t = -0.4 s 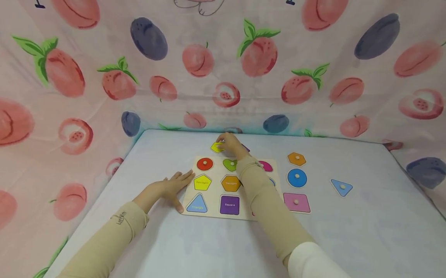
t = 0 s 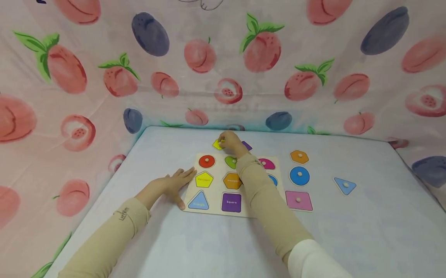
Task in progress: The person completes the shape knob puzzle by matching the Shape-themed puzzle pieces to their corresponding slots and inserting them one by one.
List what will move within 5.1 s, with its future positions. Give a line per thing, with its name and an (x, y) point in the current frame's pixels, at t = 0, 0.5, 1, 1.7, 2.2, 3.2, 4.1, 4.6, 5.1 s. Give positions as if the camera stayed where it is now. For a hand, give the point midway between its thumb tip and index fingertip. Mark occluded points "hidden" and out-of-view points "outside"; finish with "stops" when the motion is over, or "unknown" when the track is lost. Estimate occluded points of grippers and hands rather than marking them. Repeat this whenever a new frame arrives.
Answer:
yellow pentagon puzzle piece: (219, 144) (219, 145) (220, 146) (228, 147) (231, 149) (228, 163) (219, 172) (211, 176) (205, 178)
right hand: (220, 143) (220, 143) (222, 144) (229, 145) (232, 148) (230, 161) (220, 170) (212, 174) (205, 176)

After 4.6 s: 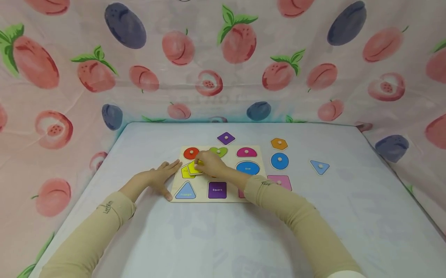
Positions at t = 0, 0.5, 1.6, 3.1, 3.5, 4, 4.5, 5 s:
right hand: (196, 166) (190, 168) (188, 169) (201, 169) (208, 170) (220, 171) (237, 169) (258, 159)

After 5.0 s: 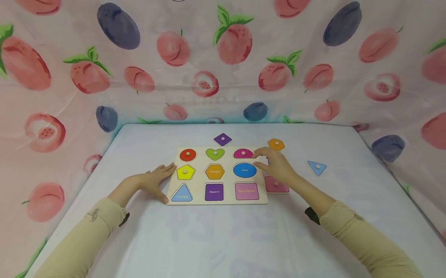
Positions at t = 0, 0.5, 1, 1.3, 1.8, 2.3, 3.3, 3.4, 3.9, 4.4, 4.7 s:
right hand: (255, 161) (271, 151) (276, 141) (277, 138) (275, 140) (277, 142) (278, 143) (279, 143) (279, 143) (277, 143) (273, 143)

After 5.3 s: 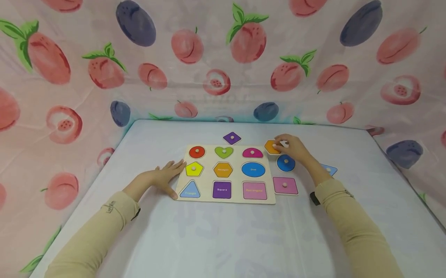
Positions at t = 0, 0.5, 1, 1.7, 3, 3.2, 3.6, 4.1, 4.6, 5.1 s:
orange hexagon puzzle piece: (273, 148) (264, 149) (257, 154) (247, 158) (222, 168) stops
right hand: (275, 145) (267, 147) (258, 152) (247, 155) (223, 166) stops

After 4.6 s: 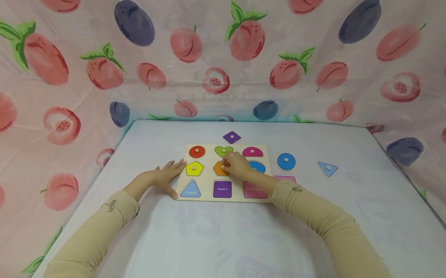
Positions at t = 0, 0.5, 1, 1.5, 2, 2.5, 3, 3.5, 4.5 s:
right hand: (223, 167) (224, 167) (229, 167) (239, 162) (255, 162) (272, 159) (283, 159) stops

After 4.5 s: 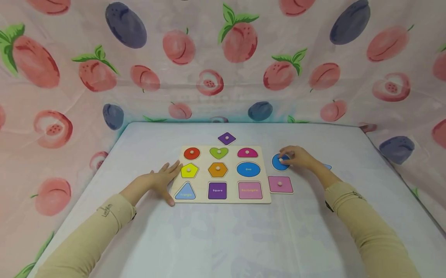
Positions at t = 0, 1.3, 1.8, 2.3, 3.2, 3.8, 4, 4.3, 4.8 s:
blue oval puzzle piece: (281, 161) (278, 161) (274, 161) (268, 162) (254, 166) (248, 168) stops
right hand: (281, 160) (279, 159) (276, 160) (270, 161) (255, 164) (249, 167) stops

